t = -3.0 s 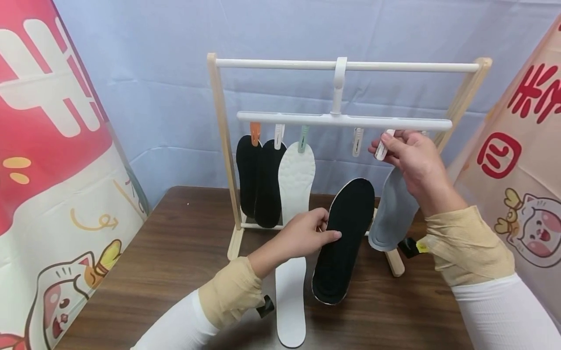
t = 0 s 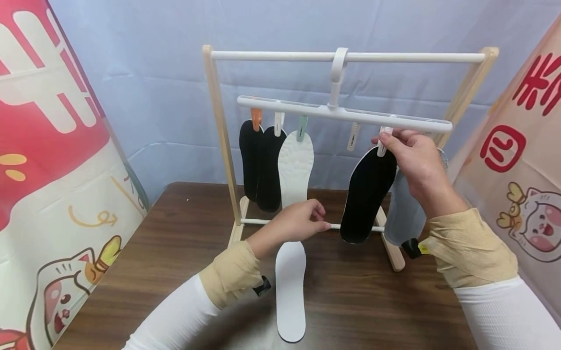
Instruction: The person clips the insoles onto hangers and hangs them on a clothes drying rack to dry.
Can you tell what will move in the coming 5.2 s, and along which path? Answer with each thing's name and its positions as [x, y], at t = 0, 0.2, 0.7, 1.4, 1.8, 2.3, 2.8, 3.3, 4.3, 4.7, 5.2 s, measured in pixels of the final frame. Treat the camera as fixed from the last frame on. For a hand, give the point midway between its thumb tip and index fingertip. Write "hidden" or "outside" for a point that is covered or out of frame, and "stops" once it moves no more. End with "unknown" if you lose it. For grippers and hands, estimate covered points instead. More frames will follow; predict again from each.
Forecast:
left hand: [333, 220] [320, 229] [289, 258] [286, 271] [289, 275] [292, 271] [292, 269] [291, 267] [288, 273] stops
right hand: [384, 133] [384, 134] [387, 135] [395, 136] [395, 140] [393, 145] [396, 144] [401, 141] [376, 144] [372, 140] [368, 137]

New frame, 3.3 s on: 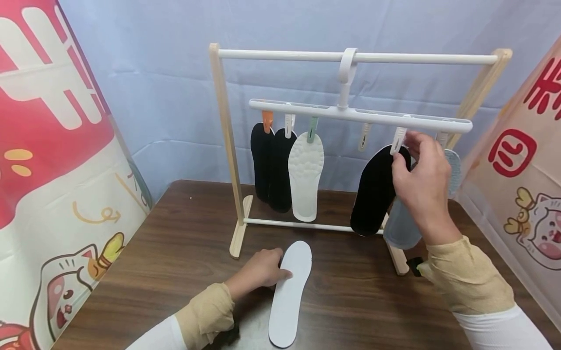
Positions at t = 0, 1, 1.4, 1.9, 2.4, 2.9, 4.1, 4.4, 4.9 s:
smooth white insole: [290, 294] [288, 296] [287, 297] [288, 298] [289, 298] [293, 302] [296, 300] [299, 295] [304, 286]
left hand: [293, 267] [290, 273] [291, 275] [293, 276] [295, 276] [298, 279] [302, 277] [305, 273] [309, 263]
right hand: [408, 143] [382, 146] [378, 142] [374, 138] [372, 137] [373, 134] [364, 129] stops

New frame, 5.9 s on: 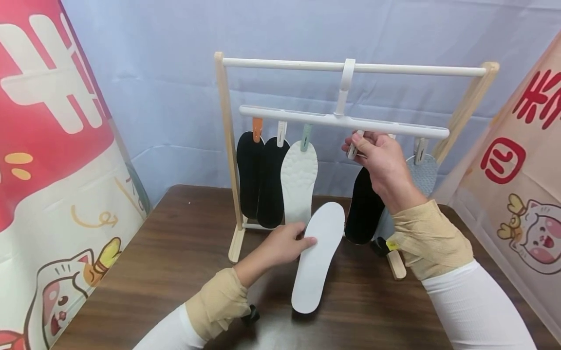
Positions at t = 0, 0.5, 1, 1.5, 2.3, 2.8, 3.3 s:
smooth white insole: [318, 257] [324, 239] [328, 224] [331, 216] [338, 208] [339, 206] hidden
left hand: [319, 240] [323, 224] [327, 210] [329, 204] [334, 195] [335, 193] unknown

